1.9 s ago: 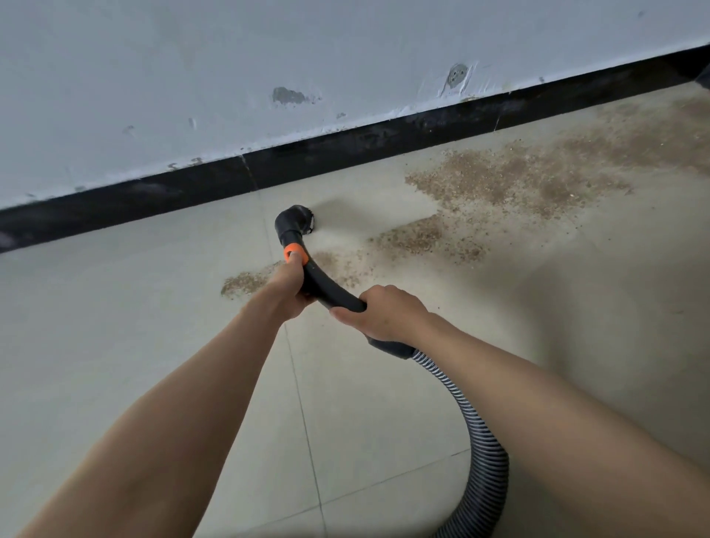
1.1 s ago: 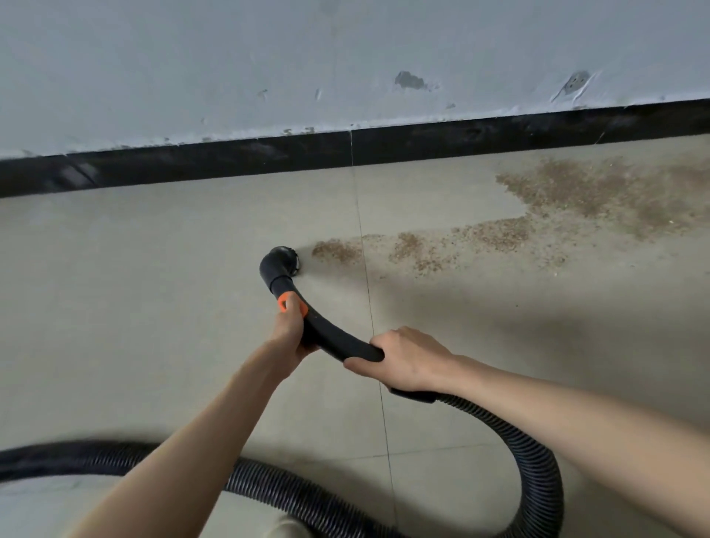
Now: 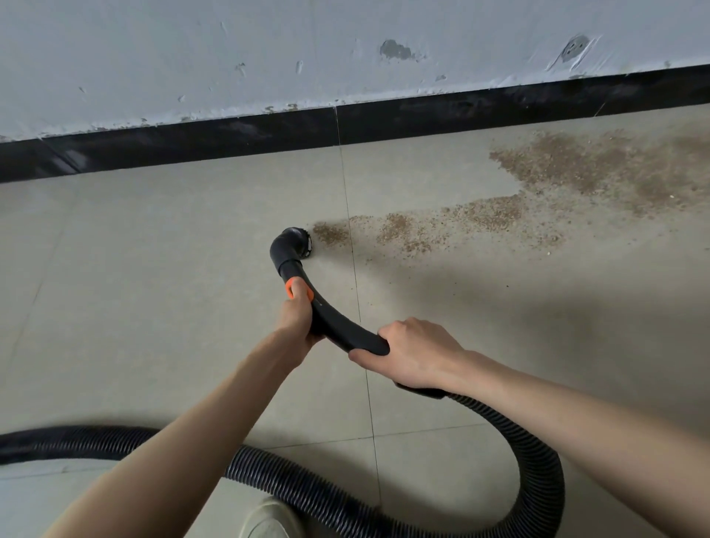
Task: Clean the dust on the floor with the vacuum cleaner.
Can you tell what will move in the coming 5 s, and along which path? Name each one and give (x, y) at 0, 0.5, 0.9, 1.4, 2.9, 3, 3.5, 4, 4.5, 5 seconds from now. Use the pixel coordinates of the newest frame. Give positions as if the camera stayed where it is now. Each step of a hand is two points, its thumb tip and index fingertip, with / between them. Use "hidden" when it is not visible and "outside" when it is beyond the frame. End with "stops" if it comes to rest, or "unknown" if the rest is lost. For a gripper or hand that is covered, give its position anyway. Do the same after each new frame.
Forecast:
black vacuum hose wand with orange collar: (327, 319) (346, 346) (322, 281) (342, 289) (421, 289) (425, 289) (469, 276) (515, 260) (546, 251) (441, 255)
left hand: (306, 286)/(319, 301) (321, 306)/(335, 322) (307, 251)/(315, 264) (323, 260)/(332, 274) (405, 254)/(412, 271) (410, 253)/(417, 271) (454, 243)/(460, 258) (501, 226)/(507, 243) (537, 216)/(540, 235) (427, 220)/(427, 238)
right hand: (348, 350)/(388, 359) (370, 380)/(413, 389) (334, 304)/(374, 316) (358, 316)/(396, 328) (439, 319)/(473, 342) (444, 318)/(477, 342) (490, 306)/(519, 331) (531, 286)/(560, 312) (555, 278)/(584, 309) (457, 281)/(486, 307)

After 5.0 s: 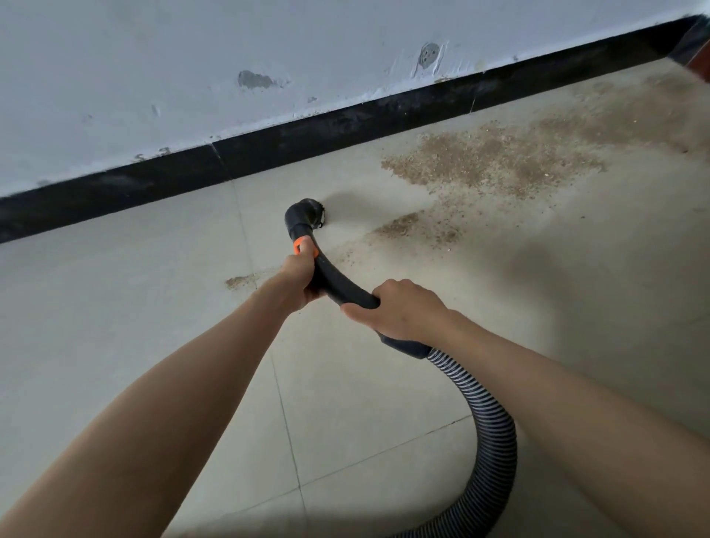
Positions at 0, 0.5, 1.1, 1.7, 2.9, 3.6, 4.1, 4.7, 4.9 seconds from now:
black vacuum hose wand with orange collar: (328, 277) (207, 365) (228, 375) (272, 369) (330, 339) (366, 324) (395, 306) (425, 280) (433, 271)
left hand: (312, 244)/(319, 261) (188, 330)/(206, 343) (208, 334)/(227, 352) (254, 326)/(271, 343) (311, 292)/(321, 317) (351, 286)/(359, 305) (383, 270)/(389, 286) (414, 245)/(420, 263) (423, 235)/(428, 254)
right hand: (341, 304)/(378, 322) (224, 391)/(276, 385) (240, 410)/(291, 407) (283, 408)/(332, 411) (345, 375)/(389, 392) (385, 360)/(426, 381) (412, 339)/(453, 359) (439, 311)/(471, 333) (442, 300)/(478, 324)

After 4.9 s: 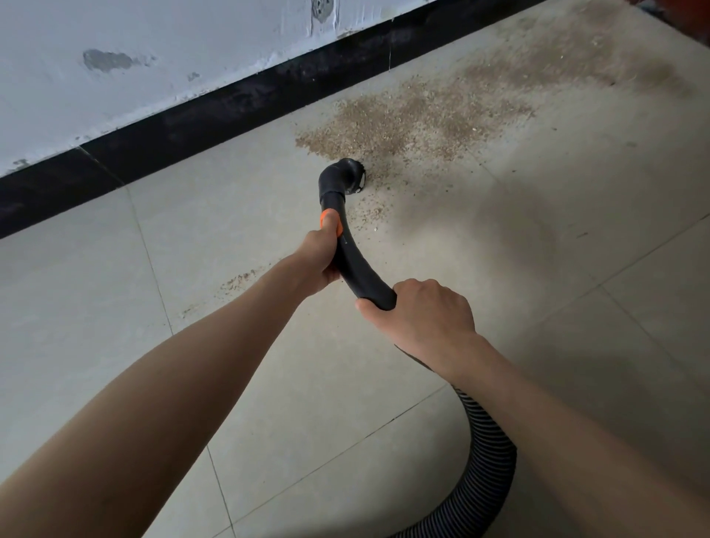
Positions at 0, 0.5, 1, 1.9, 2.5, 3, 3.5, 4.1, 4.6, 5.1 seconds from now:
black vacuum hose wand with orange collar: (349, 260) (320, 278) (173, 413) (83, 469) (118, 460) (83, 398) (133, 503) (197, 446) (199, 460) (223, 427)
left hand: (338, 219)/(348, 240) (310, 234)/(318, 255) (145, 350)/(170, 366) (33, 424)/(86, 418) (90, 408)/(123, 420) (42, 357)/(84, 364) (110, 440)/(139, 457) (168, 385)/(195, 408) (170, 397)/(198, 415) (195, 369)/(227, 387)
right hand: (358, 293)/(399, 313) (333, 314)/(373, 334) (184, 467)/(247, 464) (83, 528)/(148, 497) (108, 513)/(179, 493) (87, 444)/(146, 420) outside (196, 507)/(266, 504) (198, 527)/(269, 522) (227, 492)/(295, 487)

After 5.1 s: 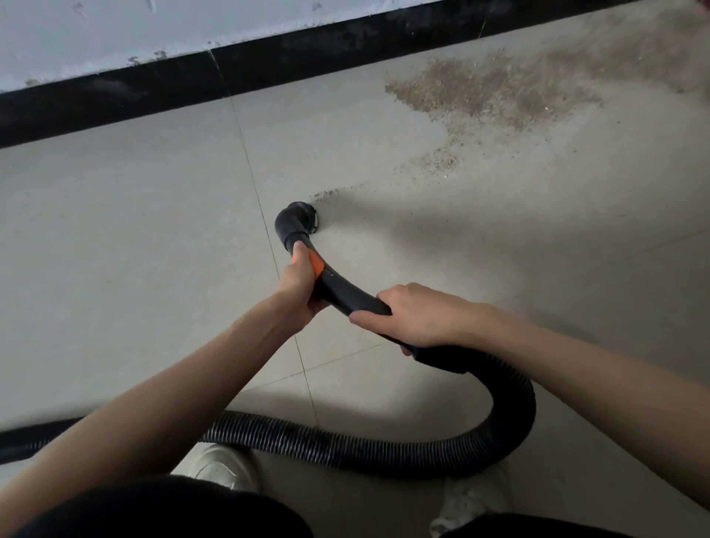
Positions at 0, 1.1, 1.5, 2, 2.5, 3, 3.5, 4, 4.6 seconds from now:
black vacuum hose wand with orange collar: (331, 284) (364, 252) (330, 266) (375, 286) (400, 273) (417, 256) (457, 217) (480, 201) (470, 230)
left hand: (306, 243)/(322, 266) (348, 207)/(364, 235) (307, 225)/(323, 245) (349, 243)/(362, 265) (366, 233)/(373, 255) (393, 220)/(401, 248) (437, 182)/(445, 208) (466, 165)/(468, 191) (453, 198)/(460, 216)
right hand: (347, 314)/(388, 327) (369, 277)/(404, 296) (342, 292)/(376, 305) (391, 320)/(424, 333) (427, 298)/(454, 314) (444, 277)/(458, 294) (474, 235)/(490, 257) (494, 219)/(506, 244) (489, 252)/(508, 272)

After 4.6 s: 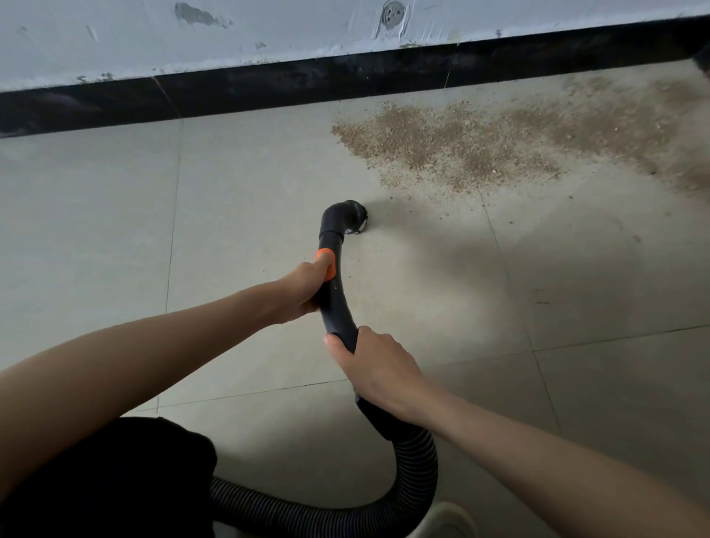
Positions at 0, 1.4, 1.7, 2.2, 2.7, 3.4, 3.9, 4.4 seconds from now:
black vacuum hose wand with orange collar: (332, 300) (312, 313) (271, 344) (282, 348) (321, 342) (376, 343) (302, 336) (198, 149)
left hand: (333, 260)/(337, 280) (309, 254)/(314, 280) (255, 284)/(261, 306) (274, 288)/(278, 311) (318, 281)/(321, 306) (375, 280)/(375, 305) (289, 278)/(300, 305) (163, 101)/(188, 152)
right hand: (326, 331)/(353, 354) (308, 348)/(334, 367) (271, 380)/(306, 398) (280, 375)/(300, 406) (311, 355)/(324, 383) (370, 349)/(369, 387) (292, 339)/(306, 375) (194, 159)/(218, 198)

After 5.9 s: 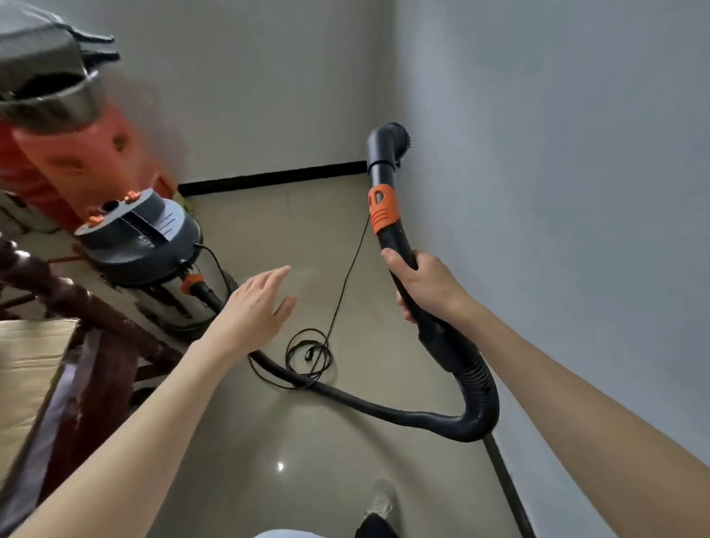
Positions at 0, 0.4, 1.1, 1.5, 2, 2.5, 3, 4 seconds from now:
black vacuum hose wand with orange collar: (395, 242) (297, 113) (175, 129) (184, 185) (199, 199) (214, 213) (240, 229) (266, 271)
gray vacuum canister with orange knobs: (148, 253) (148, 253) (148, 253) (143, 249) (145, 253) (162, 259) (186, 272) (198, 293)
left hand: (295, 295)/(287, 261) (225, 214)/(215, 191) (133, 196)/(119, 187) (145, 215)/(116, 215) (146, 221)/(119, 222) (164, 236)/(138, 233) (191, 253)/(164, 248) (202, 286)/(179, 285)
right hand: (382, 248)/(397, 272) (290, 123)/(308, 141) (170, 132)/(191, 145) (181, 188)/(197, 195) (195, 201)/(211, 209) (211, 216)/(224, 223) (236, 232)/(252, 240) (261, 275)/(277, 286)

